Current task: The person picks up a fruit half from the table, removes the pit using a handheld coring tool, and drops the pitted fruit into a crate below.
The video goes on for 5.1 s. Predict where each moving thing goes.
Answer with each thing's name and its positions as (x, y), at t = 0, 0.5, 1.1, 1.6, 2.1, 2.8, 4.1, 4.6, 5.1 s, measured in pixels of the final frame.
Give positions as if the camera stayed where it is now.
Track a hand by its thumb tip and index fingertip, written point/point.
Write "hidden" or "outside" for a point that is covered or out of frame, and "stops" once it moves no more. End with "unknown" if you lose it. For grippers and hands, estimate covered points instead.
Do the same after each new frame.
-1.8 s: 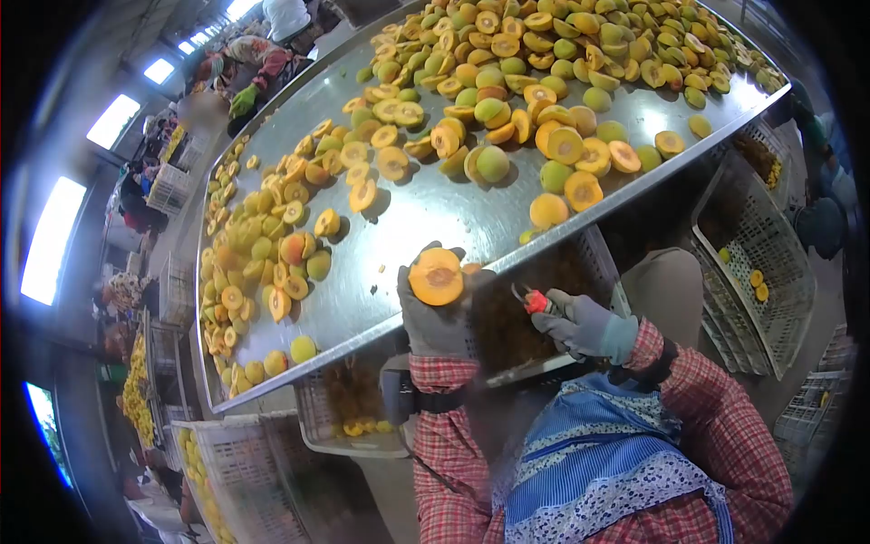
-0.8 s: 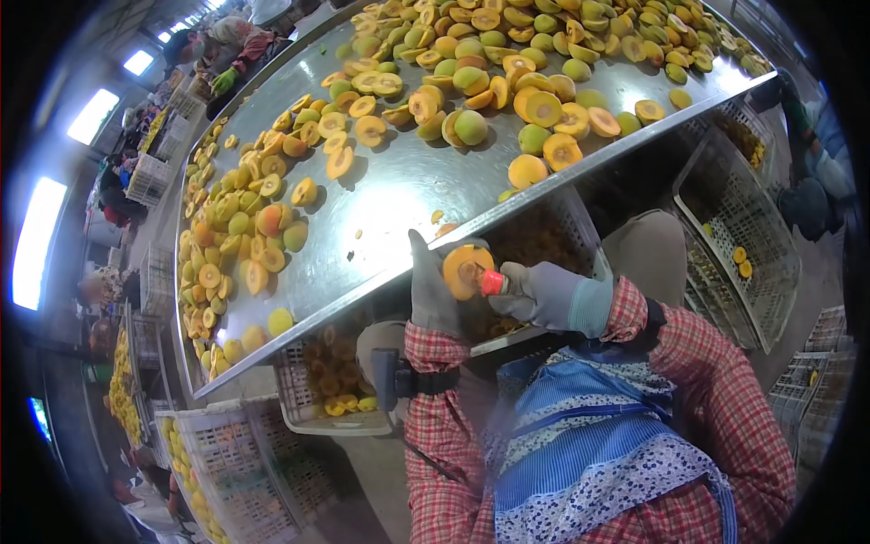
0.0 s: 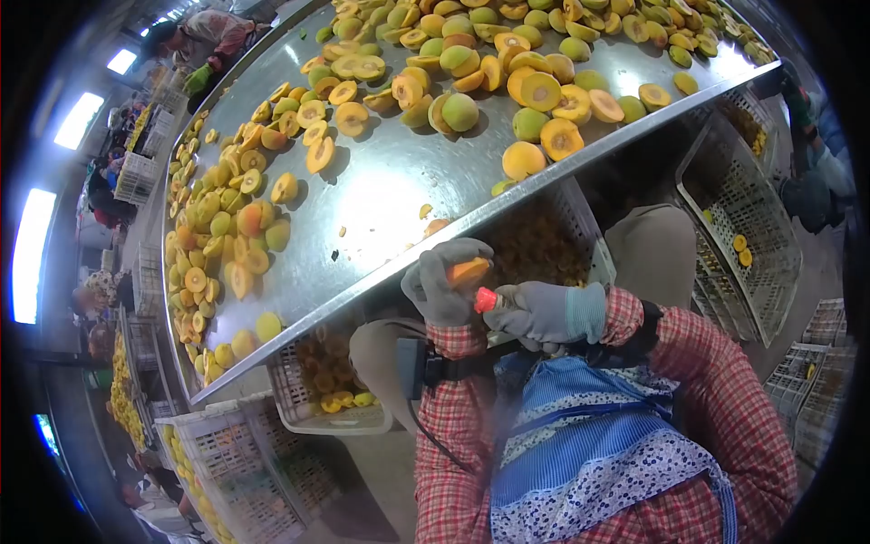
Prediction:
red-collared coring tool: (487, 299) (528, 249) (535, 252) (529, 271) (528, 269) (475, 277) hidden (498, 302) (544, 270)
orange peach half: (468, 272) (460, 287) (398, 311) hidden hidden hidden hidden hidden hidden
green-skinned peach half: (459, 113) (459, 113) (459, 113) (459, 113) (434, 126) (433, 262) hidden (463, 262) (352, 355)
left hand: (423, 252)/(479, 255) (412, 272)/(446, 265) (379, 305)/(379, 301) (285, 291)/(273, 272) (443, 129)/(437, 114) (380, 263)/(427, 228) (432, 232)/(466, 227) (416, 231)/(463, 238) (333, 339)/(307, 350)
right hand: (494, 318)/(503, 322) (535, 269)/(535, 276) (543, 266)/(556, 257) (546, 288)/(550, 279) (533, 289)/(544, 271) (480, 306)/(489, 290) (492, 294)/(472, 281) (508, 325)/(505, 342) (552, 286)/(557, 279)

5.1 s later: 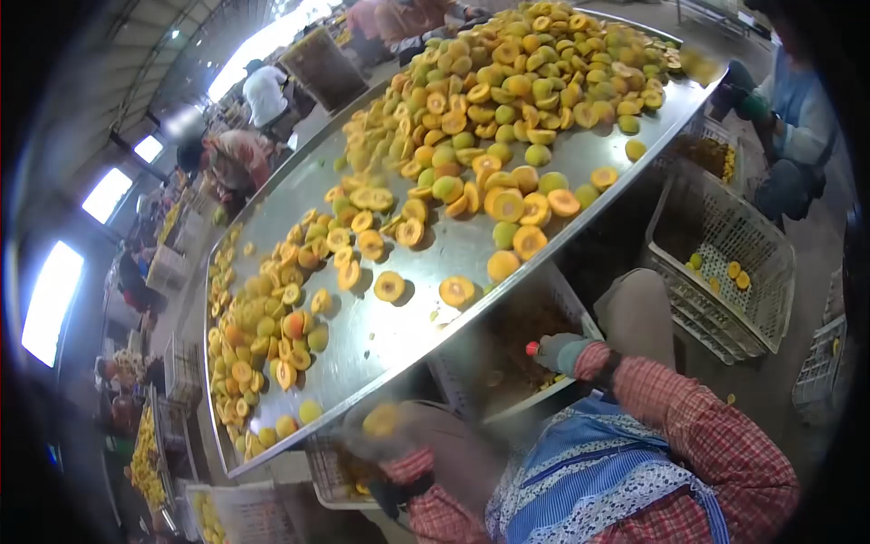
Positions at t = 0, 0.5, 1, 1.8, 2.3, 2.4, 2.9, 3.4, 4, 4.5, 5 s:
red-collared coring tool: (533, 348) (522, 357) (521, 339) (490, 365) (488, 368) (489, 369) (485, 362) (479, 366) (485, 364) stops
yellow peach half: (457, 291) (457, 291) (421, 308) (466, 360) (474, 360) (474, 361) (466, 358) (462, 357) (474, 357) (479, 362) (481, 359)
left hand: (368, 407)/(347, 415) (388, 331)/(375, 317) (430, 298)/(421, 284) (427, 356)/(455, 335) (434, 353)/(470, 336) (436, 353)/(472, 337) (451, 351)/(449, 339) (424, 352)/(450, 339) (443, 345)/(462, 344) (455, 342)/(473, 345) (461, 344)/(472, 348)
right hand: (540, 360)/(545, 354) (538, 370)/(539, 366) (526, 357)/(528, 357) (492, 381)/(508, 367) (493, 383)/(505, 367) (495, 384)/(506, 368) (489, 379)/(495, 371) (479, 383)/(484, 378) (488, 380)/(496, 375) stops

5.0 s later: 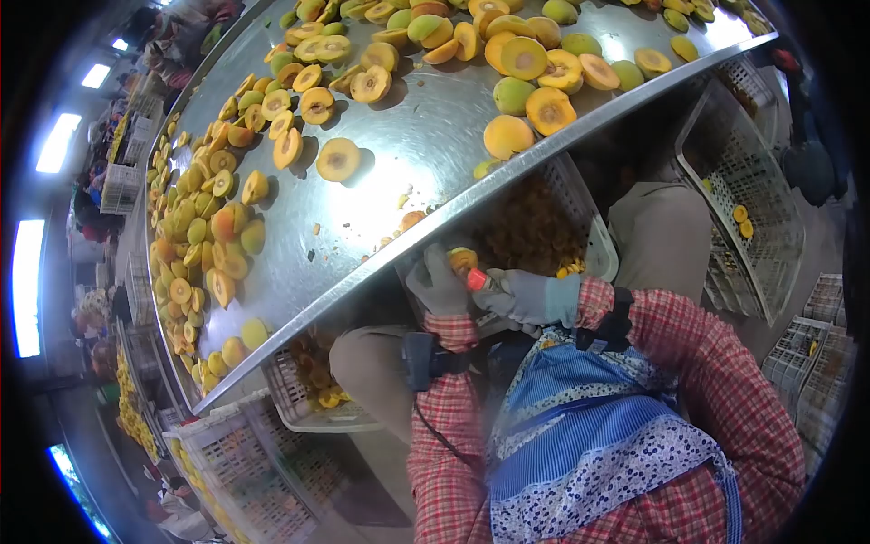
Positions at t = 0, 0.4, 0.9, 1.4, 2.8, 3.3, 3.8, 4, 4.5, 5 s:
red-collared coring tool: (477, 279) (481, 282) (482, 285) (481, 290) (488, 261) (495, 233) (502, 244) (507, 240) (482, 277) (470, 284)
yellow peach half: (462, 260) (464, 263) (471, 265) (471, 273) (469, 254) (298, 430) hidden hidden hidden hidden
yellow peach half: (337, 159) (337, 159) (337, 159) (337, 159) (337, 159) (337, 159) (337, 159) (352, 162) (407, 260) (438, 272)
left hand: (440, 244)/(454, 249) (447, 243)/(464, 245) (450, 241)/(475, 248) (437, 242)/(478, 254) (452, 258)/(444, 257) (287, 424)/(274, 422) (300, 175)/(278, 164) (360, 155)/(338, 144) (361, 261)/(382, 218) (391, 273)/(421, 238)
right hand: (476, 300)/(481, 297) (482, 301)/(486, 307) (486, 307)/(495, 316) (490, 312)/(494, 327) (502, 265)/(512, 295) (502, 248)/(517, 262) (503, 260)/(513, 261) (509, 250)/(524, 261) (491, 302)/(501, 289) (473, 310)/(488, 291)

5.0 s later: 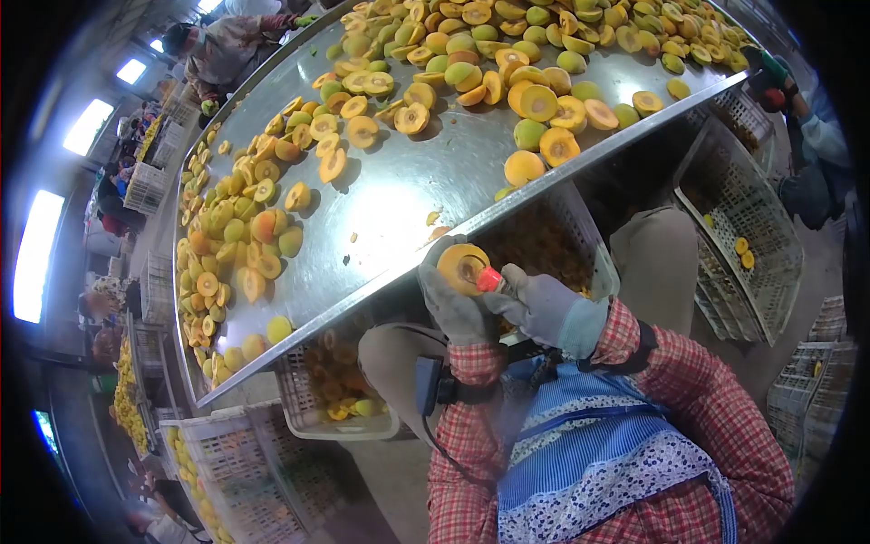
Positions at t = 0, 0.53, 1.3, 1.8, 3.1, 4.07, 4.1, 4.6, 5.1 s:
red-collared coring tool: (489, 280) (493, 281) (490, 301) (496, 297) (504, 282) (505, 290) (506, 290) (499, 282) (516, 275)
yellow peach half: (464, 268) (471, 263) (470, 279) (478, 281) (492, 262) (499, 269) (498, 271) (486, 278) (348, 367)
left hand: (426, 263)/(450, 242) (438, 257)/(462, 238) (434, 263)/(471, 257) (485, 273)/(476, 270) (452, 240)/(500, 252) (469, 243)/(514, 262) (473, 245)/(514, 263) (494, 272)/(501, 273) (330, 357)/(333, 345)
right hand: (491, 299)/(504, 289) (493, 297)/(501, 289) (491, 321)/(498, 320) (497, 312)/(509, 334) (535, 328)/(513, 335) (513, 287)/(525, 320) (514, 287)/(526, 321) (511, 281)/(517, 307) (541, 248)/(540, 249)

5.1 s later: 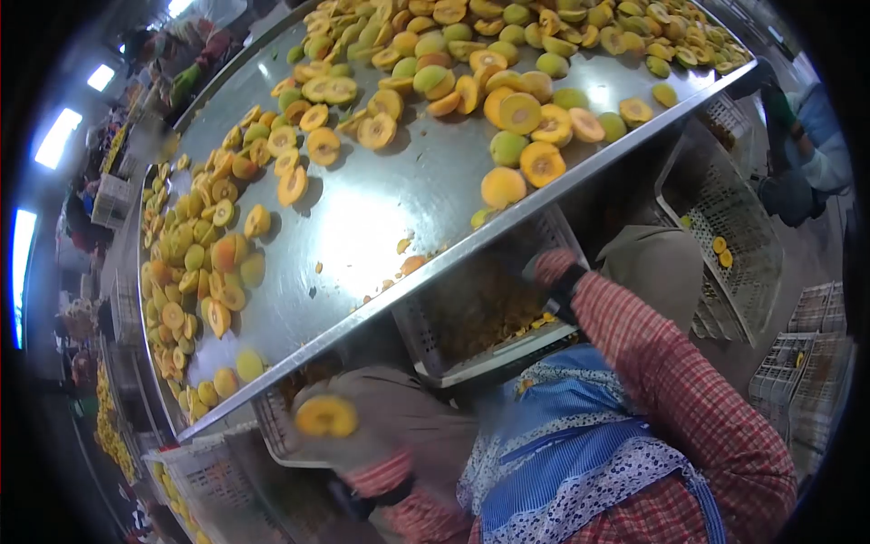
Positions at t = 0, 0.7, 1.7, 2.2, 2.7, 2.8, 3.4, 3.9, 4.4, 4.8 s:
red-collared coring tool: (496, 305) (517, 292) (506, 328) (494, 339) (484, 341) (484, 339) (478, 338) (502, 301) (516, 290) (498, 340)
yellow-green peach half: (521, 112) (522, 111) (439, 315) (449, 330) (458, 329) (458, 330) (454, 327) (456, 318) (483, 327) (470, 330)
left hand: (306, 410)/(308, 393) (523, 119)/(507, 86) (405, 312)/(425, 290) (391, 325)/(451, 305) (396, 325)/(454, 304) (398, 325)/(456, 304) (429, 320)/(453, 309) (429, 323)/(434, 285) (478, 327)/(479, 288) (450, 327)/(466, 296)
right hand: (518, 263)/(516, 262) (542, 321)/(528, 307) (509, 350)/(512, 344) (498, 363)/(511, 348) (489, 363)/(508, 344) (488, 361)/(506, 341) (475, 363)/(487, 351) (500, 318)/(494, 323) (508, 316)/(503, 302) (500, 364)/(512, 346)

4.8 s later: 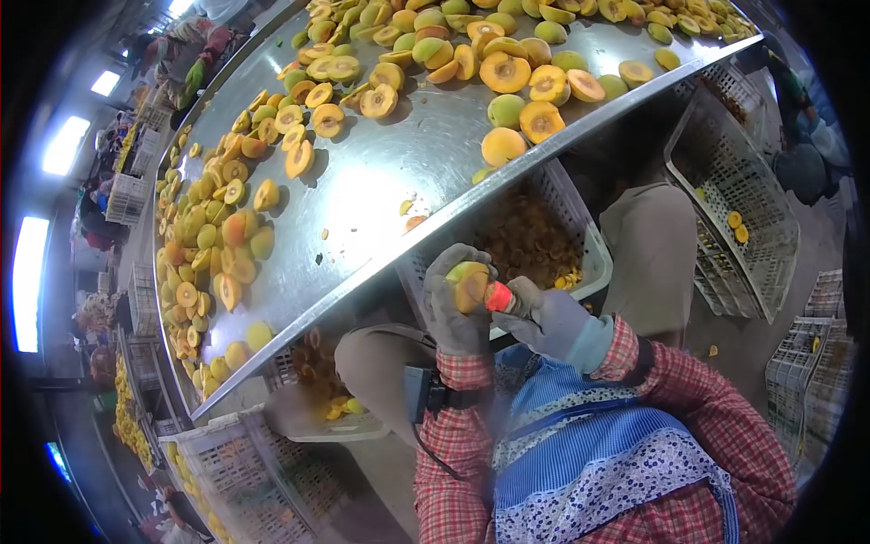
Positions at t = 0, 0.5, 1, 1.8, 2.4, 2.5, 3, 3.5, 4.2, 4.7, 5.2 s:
red-collared coring tool: (499, 296) (497, 296) (490, 298) (487, 284) (483, 282) (482, 279) (479, 279) (486, 283) (482, 278) (493, 237) (502, 254)
yellow-green peach half: (469, 284) (473, 283) (468, 282) (465, 270) (470, 267) (468, 265) (467, 263) (475, 266) (470, 263) (411, 330) hidden
left hand: (446, 278)/(464, 249) (441, 274)/(474, 251) (438, 278)/(468, 256) (435, 245)/(459, 245) (449, 253)/(453, 254) (447, 252)/(455, 252) (442, 243)/(470, 248) (442, 239)/(480, 251) (453, 250)/(478, 251) (368, 325)/(386, 312) (262, 338)/(260, 319)
right hand: (501, 321)/(514, 303) (495, 321)/(506, 300) (491, 325)/(504, 304) (491, 304)/(490, 299) (485, 300)/(486, 297) (484, 297)/(484, 299) (481, 295)/(484, 305) (494, 307)/(492, 310) (492, 287)/(501, 314) (497, 236)/(503, 256) (518, 275)/(518, 272)

